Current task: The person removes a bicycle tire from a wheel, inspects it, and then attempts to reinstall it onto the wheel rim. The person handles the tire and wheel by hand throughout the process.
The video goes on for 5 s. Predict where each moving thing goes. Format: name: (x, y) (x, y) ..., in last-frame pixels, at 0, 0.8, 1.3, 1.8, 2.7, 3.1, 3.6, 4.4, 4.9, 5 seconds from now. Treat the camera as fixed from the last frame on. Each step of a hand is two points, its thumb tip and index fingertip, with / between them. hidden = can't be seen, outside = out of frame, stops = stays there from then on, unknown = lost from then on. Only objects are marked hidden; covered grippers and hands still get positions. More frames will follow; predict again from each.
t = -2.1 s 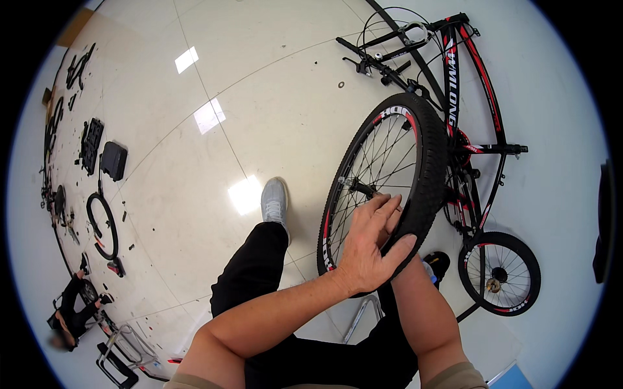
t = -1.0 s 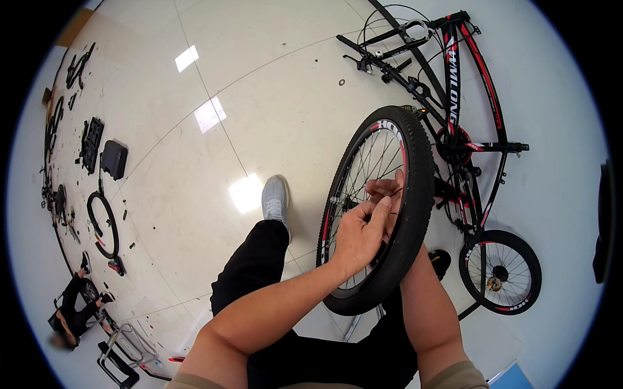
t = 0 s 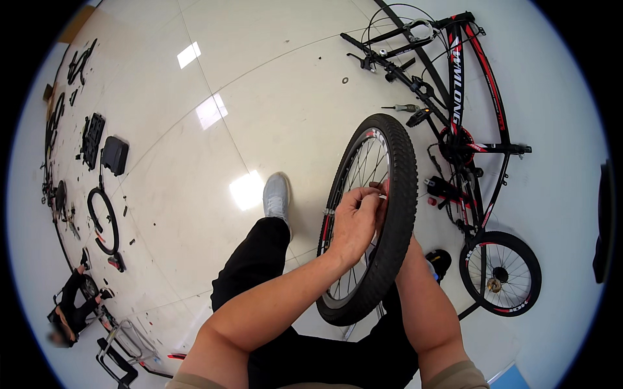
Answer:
bicycle front wheel with black tire and red-white rim decals: (368, 218) (376, 198) (379, 159) (377, 178) (382, 202) (374, 212) (374, 217) (376, 213) (390, 165) (392, 164)
left hand: (372, 192)/(379, 193) (401, 231)/(390, 231) (396, 215)/(387, 212) (406, 203)/(391, 175) (394, 204)/(385, 193) (395, 200)/(385, 181) (400, 201)/(396, 205) (410, 237)/(393, 235) (417, 240)/(391, 227) (421, 241)/(394, 229)
right hand: (388, 187)/(375, 187) (381, 201)/(374, 195) (386, 180)/(381, 174) (396, 187)/(379, 186) (399, 191)/(388, 184) (400, 192)/(384, 190) (388, 198)/(376, 200) (401, 180)/(380, 167) (420, 170)/(402, 158) (423, 169)/(405, 157)

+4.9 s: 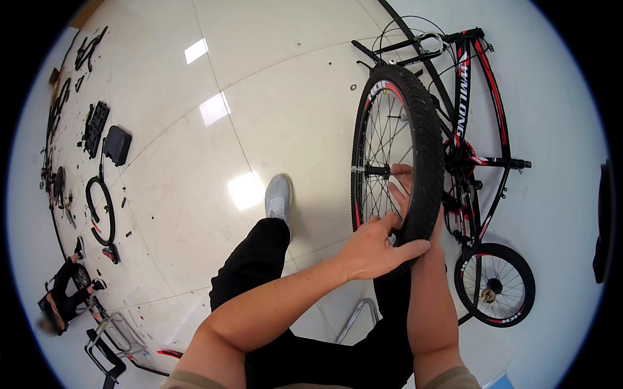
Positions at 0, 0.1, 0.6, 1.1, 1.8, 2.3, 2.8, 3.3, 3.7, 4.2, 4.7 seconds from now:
bicycle front wheel with black tire and red-white rim decals: (396, 171) (398, 170) (383, 189) (389, 202) (393, 220) (378, 218) (392, 158) (376, 158) (377, 174) (388, 198) (385, 204)
left hand: (419, 246)/(393, 232) (423, 246)/(396, 234) (402, 188)/(399, 186) (417, 209)/(416, 227) (419, 257)/(387, 264) (408, 196)/(391, 170) (425, 272)/(408, 176) (420, 213)/(387, 174) (416, 205)/(384, 165) (413, 273)/(401, 228) (361, 145)/(363, 157)
right hand: (424, 178)/(408, 166) (427, 177)/(410, 165) (402, 187)/(390, 190) (411, 184)/(403, 184) (416, 187)/(406, 178) (429, 177)/(399, 175) (457, 212)/(413, 177) (419, 191)/(397, 180) (397, 198)/(386, 192) (401, 194)/(395, 184) (389, 191)/(384, 188)

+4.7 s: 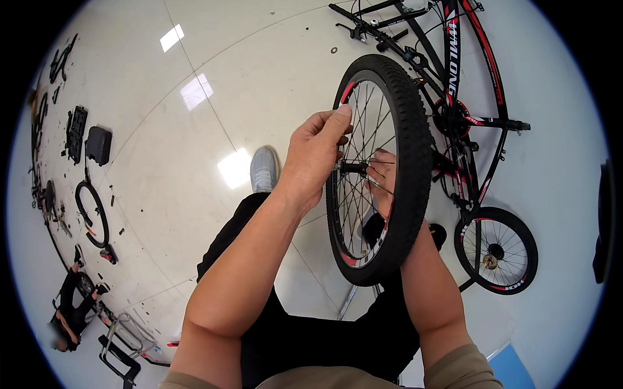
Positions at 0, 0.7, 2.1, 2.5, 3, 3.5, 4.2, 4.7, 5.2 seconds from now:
bicycle front wheel with black tire and red-white rim decals: (378, 169) (369, 173) (381, 122) (378, 123) (370, 153) (369, 176) (379, 171) (370, 128) (365, 133)
left hand: (344, 105)/(348, 119) (402, 143)/(398, 154) (400, 225)/(386, 198) (384, 219)/(382, 192) (401, 147)/(377, 114) (398, 173)/(398, 175) (422, 261)/(402, 223) (394, 237)/(372, 211) (400, 168)/(370, 128)
right hand: (381, 155)/(376, 153) (387, 157)/(374, 153) (443, 138)/(405, 119) (440, 142)/(410, 122) (416, 143)/(390, 146) (422, 138)/(403, 134) (447, 133)/(416, 113) (436, 130)/(394, 118) (442, 134)/(400, 122)

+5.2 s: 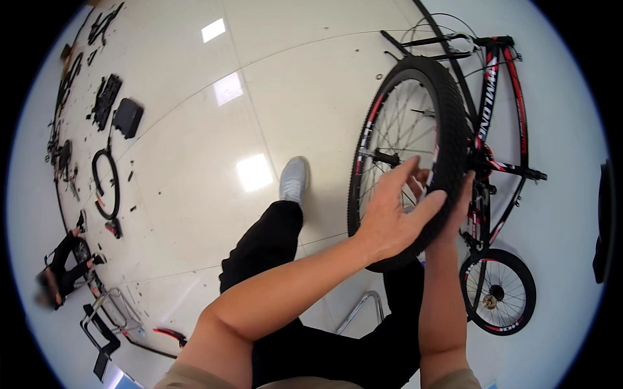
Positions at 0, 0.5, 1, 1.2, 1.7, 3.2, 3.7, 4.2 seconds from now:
bicycle front wheel with black tire and red-white rim decals: (406, 163) (404, 178) (402, 185) (399, 192) (404, 207) (400, 142) (406, 156) (415, 185)
left hand: (435, 201)/(412, 160) (451, 228)/(430, 165) (448, 217)/(422, 180) (418, 185)/(417, 215) (429, 203)/(422, 194) (419, 174)/(405, 171) (440, 221)/(418, 176) (400, 267)/(400, 235)
right hand: (472, 176)/(436, 159) (437, 181)/(421, 183) (451, 178)/(433, 174) (464, 169)/(434, 159) (459, 173)/(429, 166) (438, 196)/(404, 178) (465, 177)/(433, 165) (481, 177)/(435, 161)

